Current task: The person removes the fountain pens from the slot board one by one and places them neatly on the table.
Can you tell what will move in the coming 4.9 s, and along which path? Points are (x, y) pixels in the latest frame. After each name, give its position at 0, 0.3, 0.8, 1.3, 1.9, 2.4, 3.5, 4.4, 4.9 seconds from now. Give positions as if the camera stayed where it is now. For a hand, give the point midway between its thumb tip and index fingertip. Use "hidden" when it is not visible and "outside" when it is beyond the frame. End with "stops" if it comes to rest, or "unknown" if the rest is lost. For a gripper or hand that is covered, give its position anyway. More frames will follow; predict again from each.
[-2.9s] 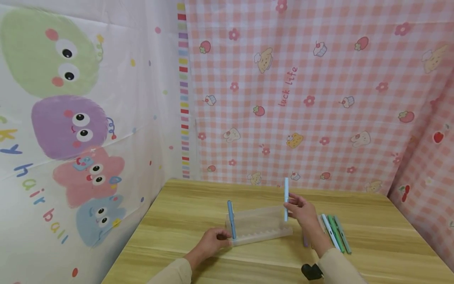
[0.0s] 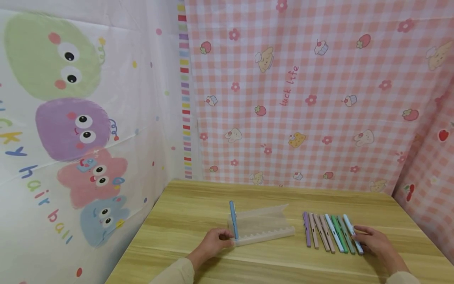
right hand: (345, 227) (345, 228) (346, 227) (344, 219) (312, 209) (281, 209) (237, 219) (233, 222) (235, 213)

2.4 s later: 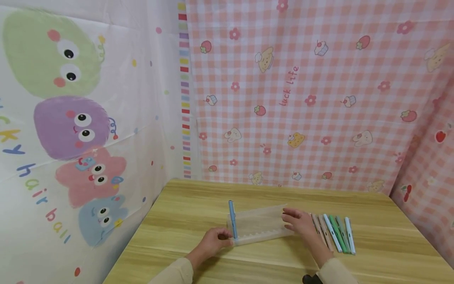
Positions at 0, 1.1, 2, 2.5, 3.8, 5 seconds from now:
darker blue fountain pen: (233, 219) (233, 219) (233, 220) (235, 214) (290, 204) (355, 222)
right hand: (280, 209) (236, 219) (232, 221) (234, 213) (286, 201) (347, 219)

